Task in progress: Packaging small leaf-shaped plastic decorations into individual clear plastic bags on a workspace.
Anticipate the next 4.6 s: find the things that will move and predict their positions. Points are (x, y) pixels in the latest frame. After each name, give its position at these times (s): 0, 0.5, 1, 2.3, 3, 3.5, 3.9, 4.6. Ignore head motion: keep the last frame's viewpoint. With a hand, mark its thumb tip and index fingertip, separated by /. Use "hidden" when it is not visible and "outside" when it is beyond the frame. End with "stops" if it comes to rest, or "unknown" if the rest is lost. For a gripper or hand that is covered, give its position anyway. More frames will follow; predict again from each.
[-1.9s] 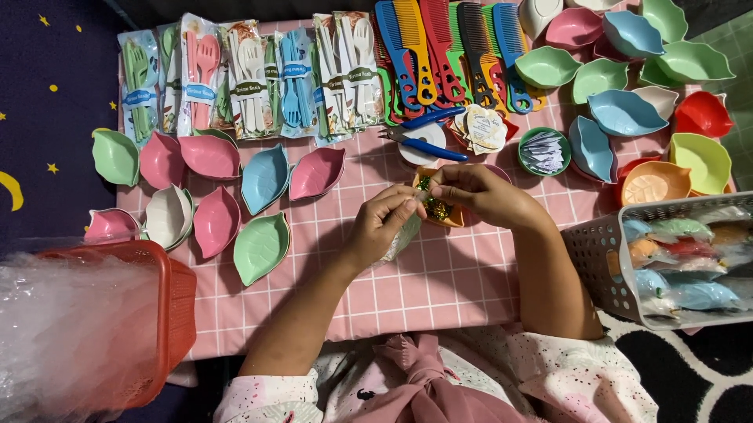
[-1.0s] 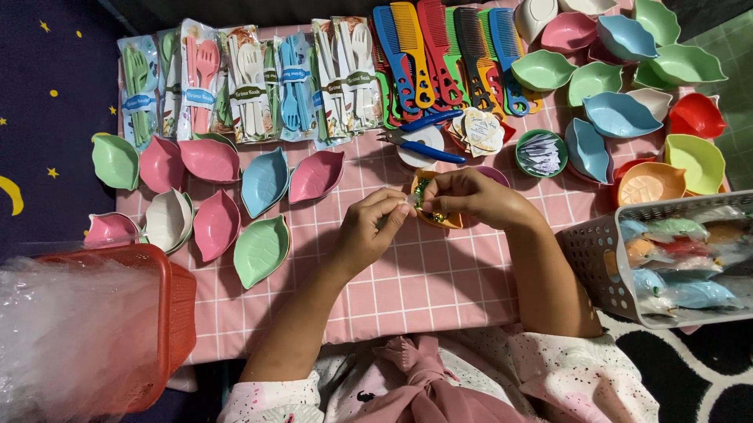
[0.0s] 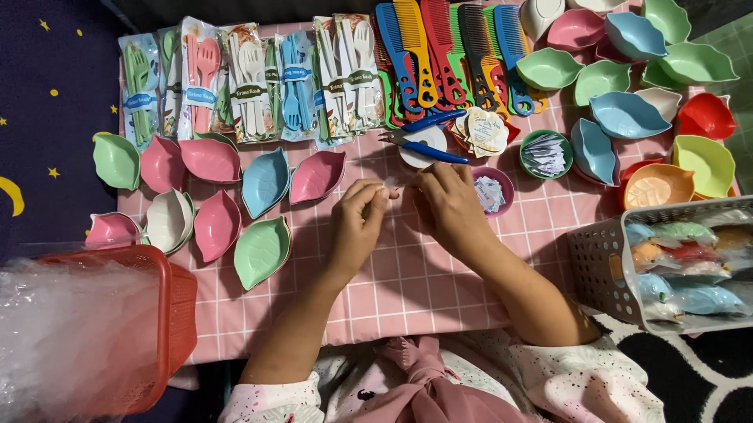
green leaf dish in clear bag: (399, 226) (403, 228) (411, 235) (411, 240) (408, 231) (407, 213) (400, 203) (403, 220)
left hand: (384, 190)/(395, 196) (402, 195)/(410, 201) (398, 202)/(397, 218) (400, 207)/(404, 200) (397, 203)/(392, 191) (397, 199)/(389, 198) (398, 207)/(394, 192) (411, 205)/(404, 189)
right hand: (413, 191)/(414, 185) (411, 205)/(412, 202) (405, 211)/(409, 207) (408, 206)/(409, 202) (400, 209)/(399, 200) (408, 197)/(410, 190) stops

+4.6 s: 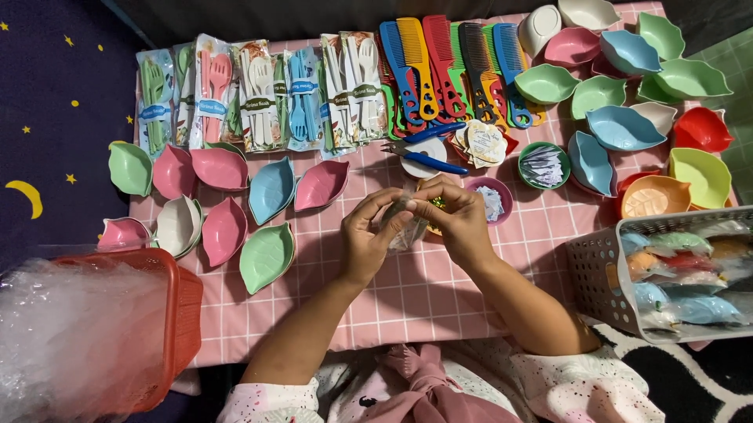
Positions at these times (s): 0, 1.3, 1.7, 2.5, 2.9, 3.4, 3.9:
left hand: (410, 213)/(404, 197) (407, 212)/(407, 208) (416, 220)/(411, 218) (408, 208)/(405, 205) (405, 208)/(403, 207) (413, 217)/(414, 212) (375, 194)/(375, 197)
right hand: (403, 208)/(406, 200) (413, 211)/(404, 198) (408, 209)/(405, 205) (415, 203)/(416, 204) (418, 200)/(410, 189) (405, 209)/(405, 205) (366, 231)/(376, 224)

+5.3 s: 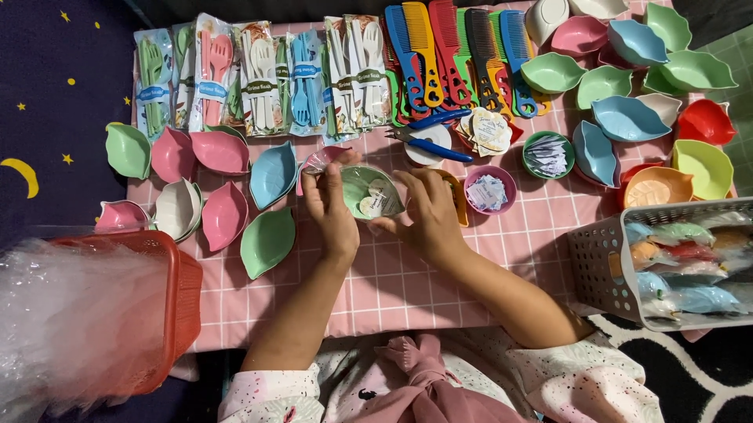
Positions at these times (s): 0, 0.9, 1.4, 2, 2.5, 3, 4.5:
green leaf dish in clear bag: (369, 193) (376, 186) (369, 193) (380, 206) (443, 229) outside outside
left hand: (331, 167)/(335, 165) (379, 176)/(348, 160) (334, 178)/(359, 150) (328, 205)/(378, 180) (374, 266)/(386, 175) (360, 230)/(376, 165) (364, 224)/(390, 178)
right hand: (372, 218)/(396, 172) (390, 217)/(401, 180) (381, 225)/(385, 185) (407, 229)/(413, 172) (440, 256)/(467, 200) outside (710, 208)/outside

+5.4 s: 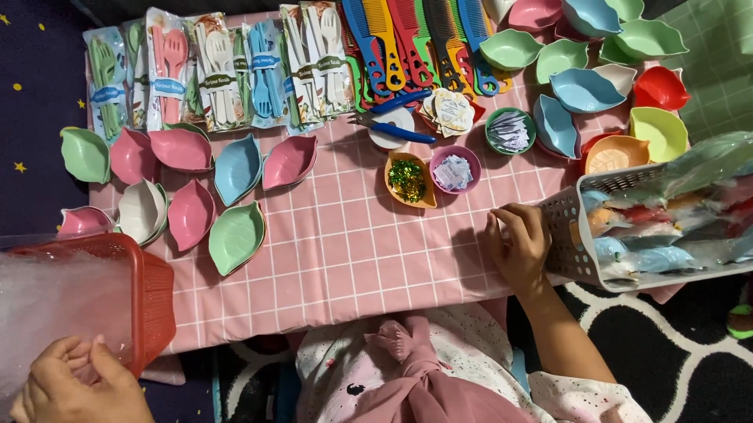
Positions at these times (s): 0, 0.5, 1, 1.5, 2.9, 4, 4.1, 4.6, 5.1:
pink leaf-shaped dish: (289, 162) (289, 162) (289, 162) (293, 154) (381, 198) (383, 206) (376, 201) (367, 197) (368, 198)
clear plastic bag: hidden (213, 288) (366, 273) (380, 254) (365, 236) (380, 213) (373, 208) (364, 203) (365, 204)
left hand: (88, 333)/(75, 345) (188, 319)/(176, 322) (355, 238)/(343, 232) (340, 249)/(346, 245) (348, 180)/(365, 167) (375, 182)/(394, 184) (367, 178)/(387, 184) (358, 180)/(374, 182) (360, 178)/(375, 179)
right hand: (492, 216)/(496, 213) (458, 191)/(464, 189) (322, 156)/(326, 150) (319, 139)/(311, 132) (389, 162)/(377, 162) (404, 138)/(402, 140) (443, 115)/(444, 113) (528, 117)/(523, 110) (509, 115)/(504, 110)

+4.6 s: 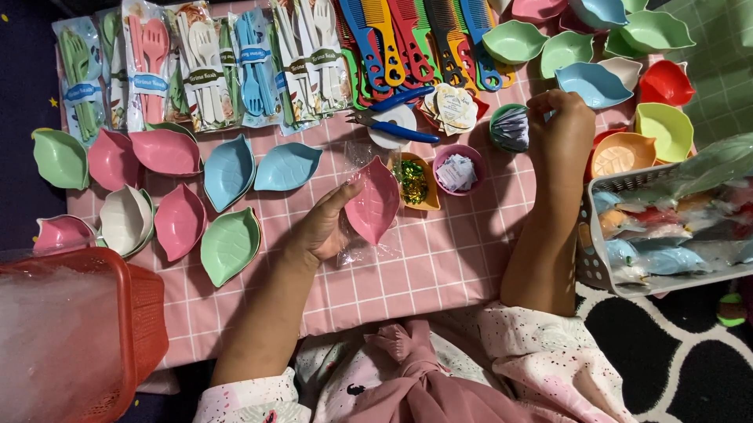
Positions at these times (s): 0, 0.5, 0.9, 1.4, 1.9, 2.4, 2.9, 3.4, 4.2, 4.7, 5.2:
pink leaf-shaped dish: (372, 201) (372, 201) (375, 201) (390, 218) (377, 202) (367, 197) (373, 203) (381, 244) stops
clear plastic bag: (368, 207) (369, 207) (371, 207) (383, 223) (377, 209) (368, 197) (373, 200) (380, 241) stops
small white paper label: hidden hidden (480, 97) (409, 175) (377, 207) (368, 201) (377, 210) (374, 249) stops
left hand: (362, 183)/(378, 185) (364, 181)/(378, 181) (364, 181)/(381, 173) (382, 196)/(394, 182) (368, 184)/(387, 162) (335, 176)/(362, 156) (339, 172)/(361, 163) (383, 207)/(391, 219) (389, 199)/(399, 197) (387, 209)/(396, 201) (390, 213)/(394, 197)
right hand: (535, 114)/(530, 107) (516, 112)/(511, 107) (480, 112)/(482, 100) (416, 166)/(410, 159) (406, 164)/(396, 139) (387, 176)/(382, 153) (387, 161)/(391, 162) (398, 198)/(398, 188) (399, 190)/(390, 192) (398, 198)/(392, 196) (402, 207)/(392, 199)

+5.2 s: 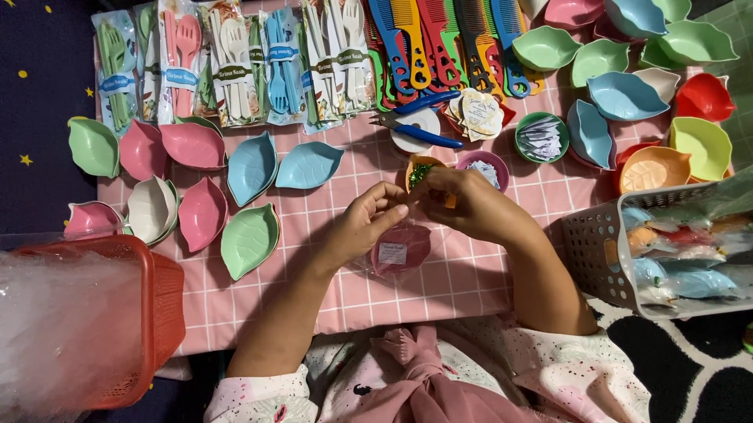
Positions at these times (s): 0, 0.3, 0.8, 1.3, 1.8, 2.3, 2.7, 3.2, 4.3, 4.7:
pink leaf-shaped dish: (400, 248) (403, 244) (404, 237) (399, 241) (400, 249) (398, 233) (393, 229) (394, 237) stops
clear plastic bag: (398, 242) (401, 240) (402, 236) (397, 238) (398, 243) (398, 229) (395, 224) (396, 228) stops
left hand: (407, 217)/(411, 201) (404, 211)/(405, 193) (399, 209)/(406, 198) (402, 200)/(410, 194) (405, 213)/(405, 200) (397, 204)/(399, 199) (390, 198)/(392, 195) (398, 206)/(395, 191) (394, 205)/(391, 193) (386, 202)/(387, 199)
right hand: (420, 212)/(410, 203) (421, 204)/(414, 193) (428, 188)/(417, 184) (413, 196)/(405, 200) (415, 209)/(413, 205) (405, 205)/(409, 194) (397, 203)/(396, 204) (405, 195)/(401, 189) (398, 198)/(391, 193) (400, 201)/(393, 181)

